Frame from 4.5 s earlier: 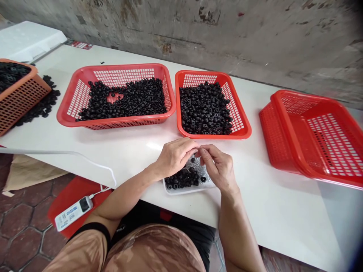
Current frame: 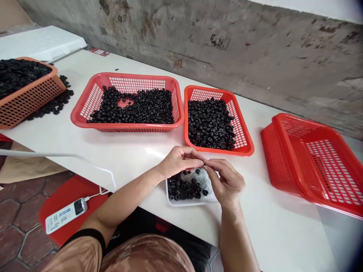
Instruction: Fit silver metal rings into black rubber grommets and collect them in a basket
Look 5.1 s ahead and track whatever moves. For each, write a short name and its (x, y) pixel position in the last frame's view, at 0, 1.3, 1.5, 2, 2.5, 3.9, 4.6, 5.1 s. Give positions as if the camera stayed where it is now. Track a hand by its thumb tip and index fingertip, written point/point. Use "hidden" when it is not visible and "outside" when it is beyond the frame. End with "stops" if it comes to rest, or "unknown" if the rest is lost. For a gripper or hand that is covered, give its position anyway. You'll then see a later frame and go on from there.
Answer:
left hand: (207, 165)/(204, 162) (209, 164)/(203, 164) (208, 164)/(204, 164) (208, 164)/(202, 166) (209, 165)/(204, 166) (209, 167)/(209, 162) (213, 172)/(212, 173) (214, 174)/(209, 174)
right hand: (205, 167)/(203, 162) (205, 167)/(204, 162) (206, 167)/(204, 162) (209, 165)/(204, 161) (207, 167)/(205, 162) (201, 167)/(207, 157) (203, 166)/(208, 155) (200, 169)/(203, 158)

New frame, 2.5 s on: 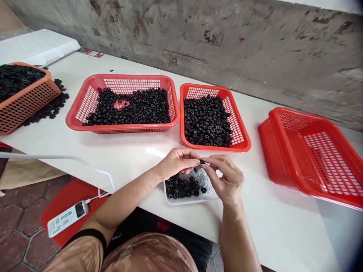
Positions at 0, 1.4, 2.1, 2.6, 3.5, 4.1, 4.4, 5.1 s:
left hand: (205, 163)/(201, 164) (205, 164)/(206, 160) (209, 170)/(208, 171) (210, 171)/(205, 172) (204, 166)/(204, 169) (210, 173)/(203, 170) (208, 168)/(207, 170) (209, 169)/(206, 168)
right hand: (204, 165)/(201, 160) (197, 165)/(202, 155) (200, 164)/(203, 153) (197, 168)/(199, 157) (196, 166)/(198, 155) (197, 168)/(199, 156) (199, 165)/(201, 154) (196, 167)/(200, 156)

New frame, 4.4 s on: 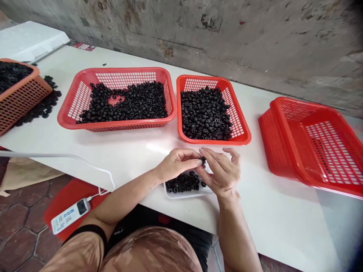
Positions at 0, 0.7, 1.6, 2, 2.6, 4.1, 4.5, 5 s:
black rubber grommet: (203, 159) (201, 158) (205, 158) (246, 173) hidden hidden hidden hidden
left hand: (206, 163)/(205, 165) (207, 163)/(205, 163) (192, 145)/(194, 143) (179, 133)/(181, 139) (183, 133)/(184, 138) (197, 151)/(197, 147) (195, 149)/(199, 145) (195, 154)/(200, 153)
right hand: (197, 160)/(199, 149) (194, 162)/(198, 151) (199, 157)/(202, 149) (234, 170)/(227, 157) (186, 156)/(186, 159) (194, 163)/(190, 163) (192, 162)/(191, 165) (202, 156)/(199, 155)

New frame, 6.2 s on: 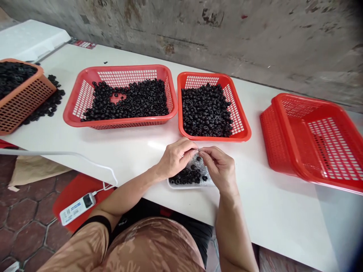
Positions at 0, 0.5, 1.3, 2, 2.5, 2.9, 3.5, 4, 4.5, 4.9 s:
black rubber grommet: hidden hidden (177, 171) (174, 179) (174, 179) (181, 169) (183, 174) (185, 175) (185, 176) (183, 177)
left hand: (197, 151)/(198, 153) (195, 159)/(194, 161) (180, 176)/(179, 160) (176, 183)/(175, 178) (176, 183)/(175, 178) (177, 174)/(181, 171) (185, 179)/(183, 178) (186, 177)/(183, 166) (187, 178)/(184, 174) (186, 181)/(182, 177)
right hand: (200, 152)/(197, 153) (200, 162)/(197, 158) (183, 175)/(174, 170) (189, 157)/(184, 157) (185, 157)/(187, 158) (183, 169)/(180, 167) (185, 176)/(178, 166) (191, 171)/(189, 174) (187, 179)/(185, 170) (186, 180)/(180, 174)

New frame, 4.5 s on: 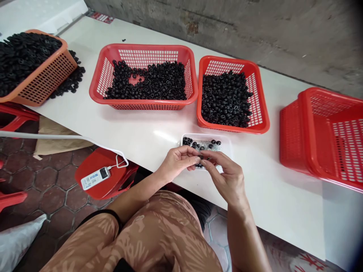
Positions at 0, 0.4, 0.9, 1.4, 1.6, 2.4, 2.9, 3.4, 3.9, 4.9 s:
black rubber grommet: (201, 157) (198, 158) (197, 157) (197, 159) (197, 160) (197, 157) (201, 160) (201, 159) (200, 160) (204, 164)
left hand: (204, 158)/(198, 156) (202, 161)/(197, 158) (197, 160)/(196, 159) (196, 163)/(195, 154) (196, 164)/(195, 157) (202, 161)/(193, 149) (205, 159)/(202, 158) (203, 159)/(202, 162) (203, 161)/(205, 161) (209, 168)/(208, 170)
right hand: (203, 160)/(200, 152) (202, 160)/(196, 155) (200, 161)/(194, 156) (204, 160)/(199, 161) (202, 161)/(197, 162) (200, 161)/(196, 158) (199, 160)/(198, 154) (195, 161)/(196, 153) (192, 168)/(192, 153) (197, 168)/(198, 156)

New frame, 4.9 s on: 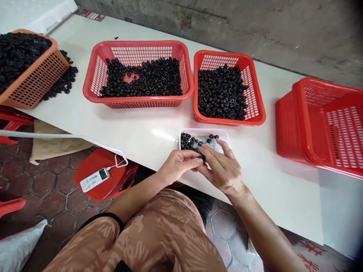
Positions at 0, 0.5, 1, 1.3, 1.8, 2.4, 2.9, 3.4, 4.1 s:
black rubber grommet: (203, 158) (225, 136) hidden hidden hidden hidden hidden hidden hidden
left hand: (208, 161)/(207, 164) (197, 151)/(195, 148) (192, 152)/(192, 147) (193, 154)/(193, 147) (196, 153)/(200, 143) (196, 150)/(195, 147) (196, 150)/(195, 149) (198, 151)/(199, 148) (203, 146)/(204, 147)
right hand: (197, 163)/(196, 150) (215, 138)/(217, 130) (206, 141)/(206, 141) (200, 143)/(202, 142) (198, 145)/(203, 155) (203, 148)/(200, 149) (210, 144)/(205, 144) (206, 149)/(202, 151) (212, 147)/(208, 145)

